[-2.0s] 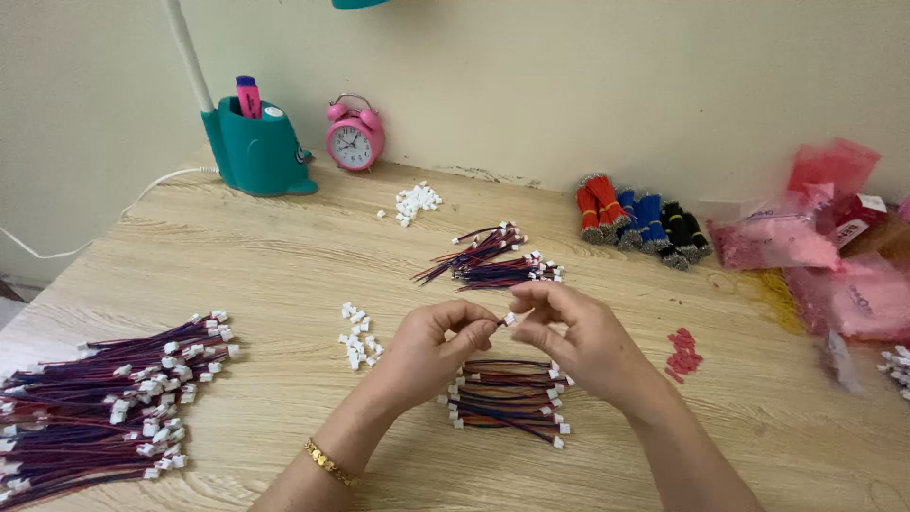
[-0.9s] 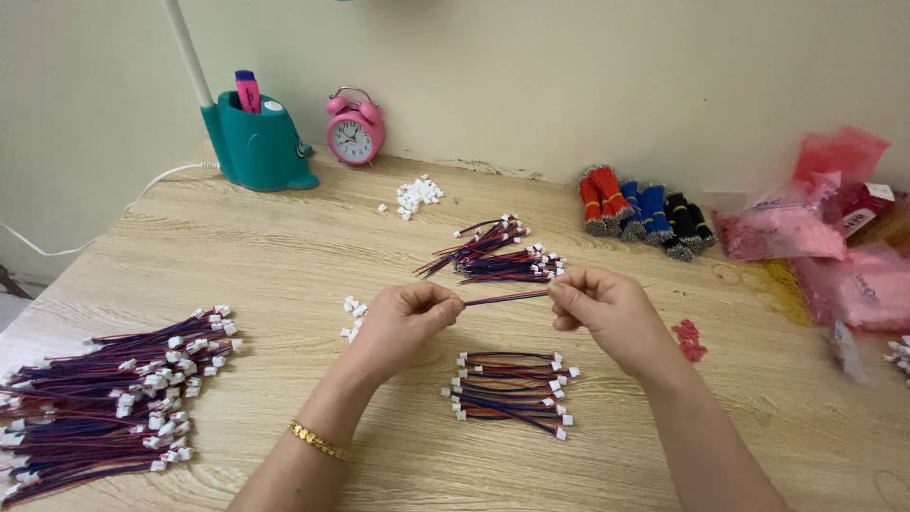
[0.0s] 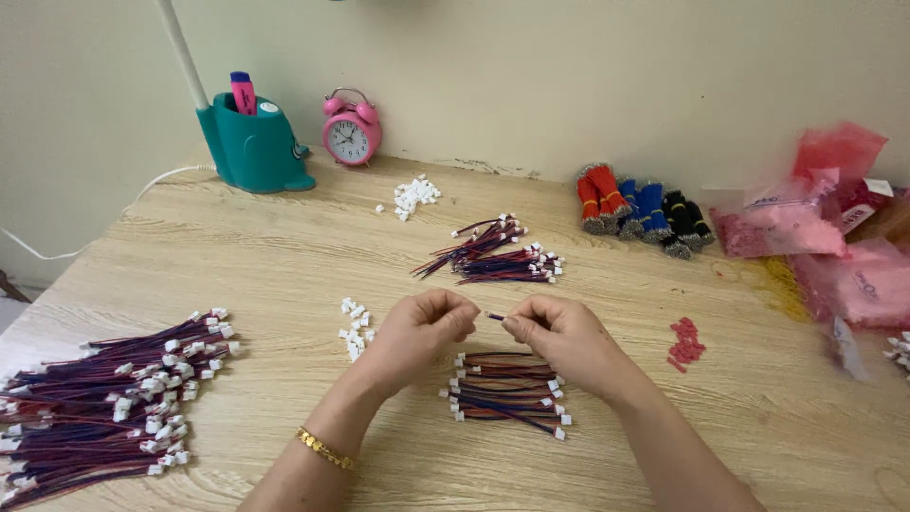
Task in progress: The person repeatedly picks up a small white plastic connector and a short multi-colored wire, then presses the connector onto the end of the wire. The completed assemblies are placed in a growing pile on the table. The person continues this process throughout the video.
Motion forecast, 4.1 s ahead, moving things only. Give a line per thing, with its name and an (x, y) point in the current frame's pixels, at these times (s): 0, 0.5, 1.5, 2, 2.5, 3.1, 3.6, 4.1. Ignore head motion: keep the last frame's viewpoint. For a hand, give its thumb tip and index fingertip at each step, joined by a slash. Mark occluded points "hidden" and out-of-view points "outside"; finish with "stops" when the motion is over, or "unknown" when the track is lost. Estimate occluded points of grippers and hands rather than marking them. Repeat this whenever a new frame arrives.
small white plastic connector: hidden hidden hidden hidden (396, 330) (457, 307) (482, 317) (490, 318)
left hand: (473, 313)/(476, 317) (479, 311)/(483, 315) (375, 322)/(379, 308) (392, 345)/(395, 340) (394, 337)/(395, 328) (452, 317)/(466, 302) (473, 314)/(483, 306) (484, 323)/(493, 312)
right hand: (509, 317)/(508, 331) (506, 313)/(500, 322) (494, 333)/(491, 337) (498, 338)/(492, 343) (497, 339)/(491, 342) (499, 338)/(496, 339) (500, 328)/(500, 331) (510, 320)/(512, 323)

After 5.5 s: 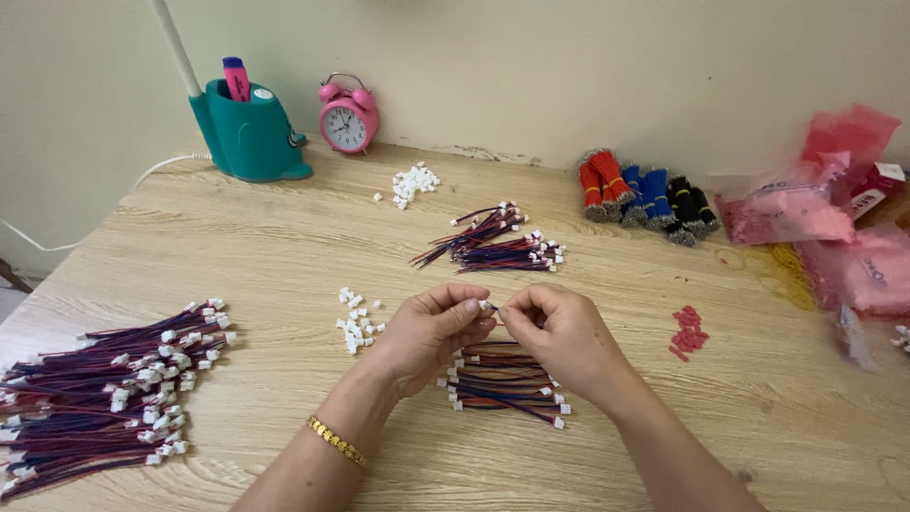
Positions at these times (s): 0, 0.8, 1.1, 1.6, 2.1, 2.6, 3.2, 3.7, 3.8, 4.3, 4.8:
right hand: (503, 317)/(504, 323) (506, 316)/(506, 322) (506, 319)/(506, 324) (501, 315)/(501, 321) (495, 312)/(485, 310) (493, 321)/(494, 322) (501, 313)/(507, 320) (505, 309)/(507, 318) (503, 311)/(507, 316) (496, 308)/(500, 311) (497, 307)/(496, 312)

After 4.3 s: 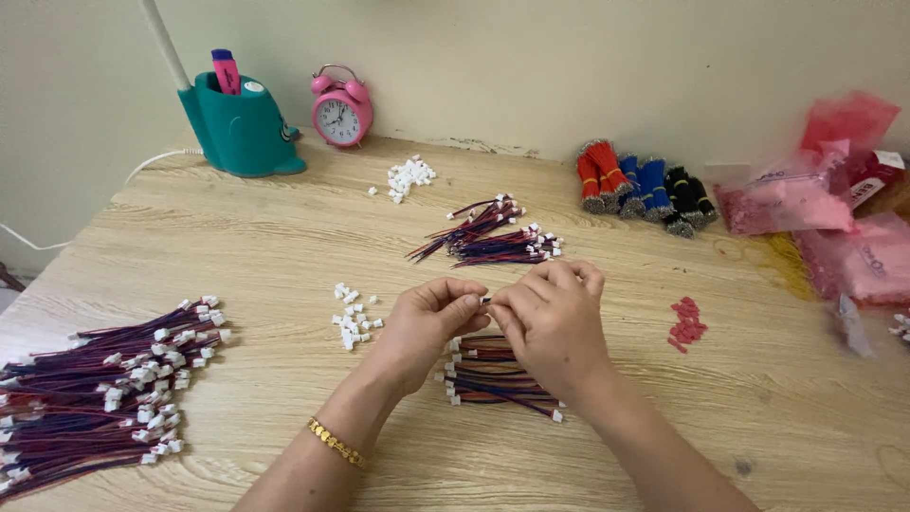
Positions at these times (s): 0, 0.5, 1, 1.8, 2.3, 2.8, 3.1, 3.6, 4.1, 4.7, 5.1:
short multi-colored wire: (489, 300) (488, 296) (518, 326) (512, 334) (504, 338) hidden hidden hidden hidden hidden hidden
small white plastic connector: (482, 300) (478, 298) (479, 316) (476, 349) (453, 341) hidden hidden hidden hidden hidden hidden
short multi-colored wire: hidden hidden hidden (497, 236) (530, 219) (494, 300) (499, 306) (500, 288) (485, 299) (483, 293) (480, 304)
left hand: (476, 297)/(484, 292) (474, 294)/(483, 288) (476, 314)/(483, 307) (482, 334)/(483, 338) (453, 281)/(458, 268) (492, 307)/(495, 293) (491, 309)/(496, 310) (453, 298)/(461, 296) (471, 297)/(479, 298) (467, 296)/(471, 297) (464, 305)/(469, 303)
right hand: (493, 302)/(497, 305) (495, 301)/(494, 306) (546, 270)/(540, 265) (535, 237)/(528, 237) (570, 220)/(568, 195) (500, 309)/(493, 279) (503, 307)/(497, 281) (541, 285)/(535, 263) (499, 297)/(495, 306) (499, 294)/(493, 298) (491, 306)/(488, 309)

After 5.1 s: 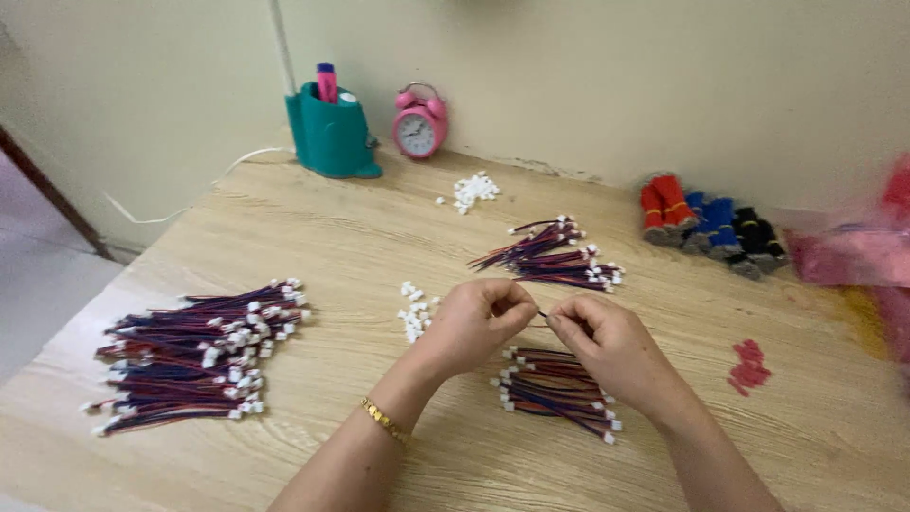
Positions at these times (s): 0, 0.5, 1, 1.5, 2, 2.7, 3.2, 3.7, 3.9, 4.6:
short multi-colored wire: (543, 314) (524, 322) (525, 323) (527, 322) (536, 321) (546, 321) stops
small white plastic connector: hidden hidden hidden hidden (506, 300) (527, 313) (531, 318) (536, 321) stops
left hand: (528, 313)/(532, 312) (440, 313)/(439, 304) (447, 317)/(441, 315) (447, 325)/(446, 316) (500, 311)/(505, 300) (521, 313)/(528, 303) (527, 317)/(533, 307) (530, 322)/(537, 311) (533, 319)/(537, 307) (537, 317)/(538, 318)
right hand: (554, 318)/(549, 320) (537, 328)/(532, 336) (537, 328)/(534, 337) (537, 329)/(536, 338) (546, 331)/(547, 335) (555, 331)/(557, 335) stops

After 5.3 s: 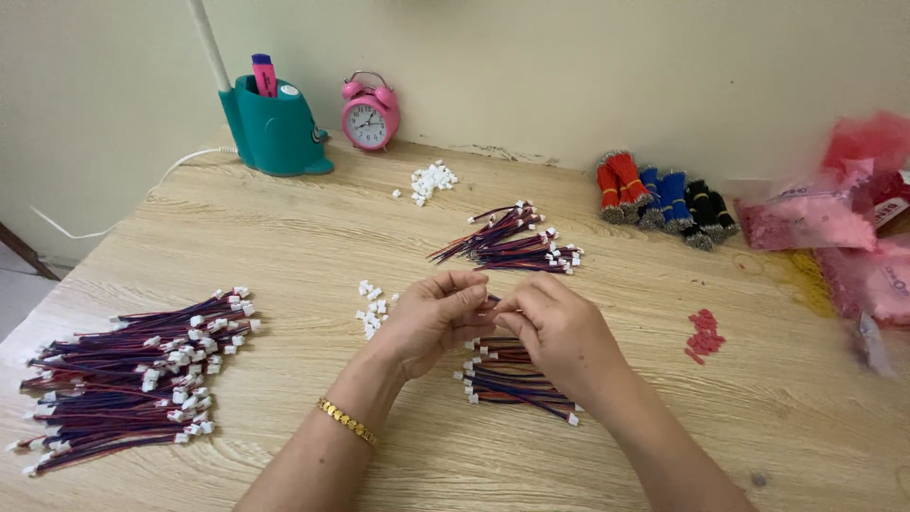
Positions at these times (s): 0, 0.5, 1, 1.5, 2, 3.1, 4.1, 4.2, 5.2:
short multi-colored wire: (495, 300) (501, 299) (499, 302) (501, 305) (524, 341) (524, 341) hidden hidden hidden
small white plastic connector: (485, 300) (487, 300) (488, 302) (493, 304) (474, 343) (474, 343) hidden hidden hidden
short multi-colored wire: hidden hidden hidden hidden hidden (513, 242) (508, 300) (511, 289) (499, 303)
left hand: (482, 287)/(484, 283) (483, 289)/(484, 275) (482, 291)/(487, 278) (490, 299)/(491, 285) (490, 322)/(494, 320) (460, 270)/(465, 257) (497, 304)/(505, 304) (474, 300)/(480, 299) (483, 294)/(490, 296)
right hand: (500, 313)/(499, 313) (508, 308)/(514, 311) (508, 307)/(514, 309) (506, 309)/(512, 311) (576, 270)/(574, 262) (562, 244)/(563, 232) (522, 301)/(517, 299) (547, 287)/(543, 289) (516, 307)/(511, 317)

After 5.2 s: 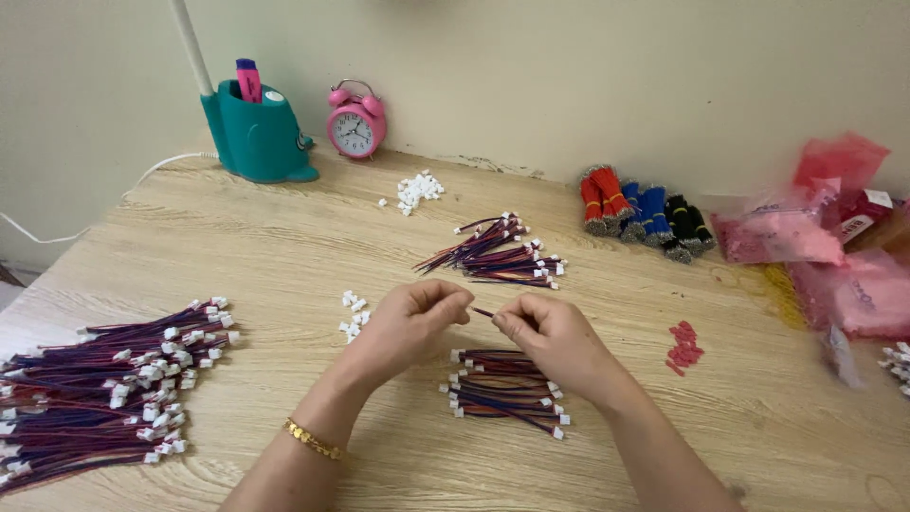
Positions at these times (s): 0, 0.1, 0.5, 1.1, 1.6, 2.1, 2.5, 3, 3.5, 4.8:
right hand: (501, 317)/(497, 327) (501, 318)/(497, 326) (498, 313)/(496, 325) (498, 309)/(497, 322) (501, 305)/(498, 325) (488, 300)/(486, 304) (491, 306)/(489, 308) (496, 297)/(495, 315) (493, 304)/(490, 307) (512, 301)/(503, 285)

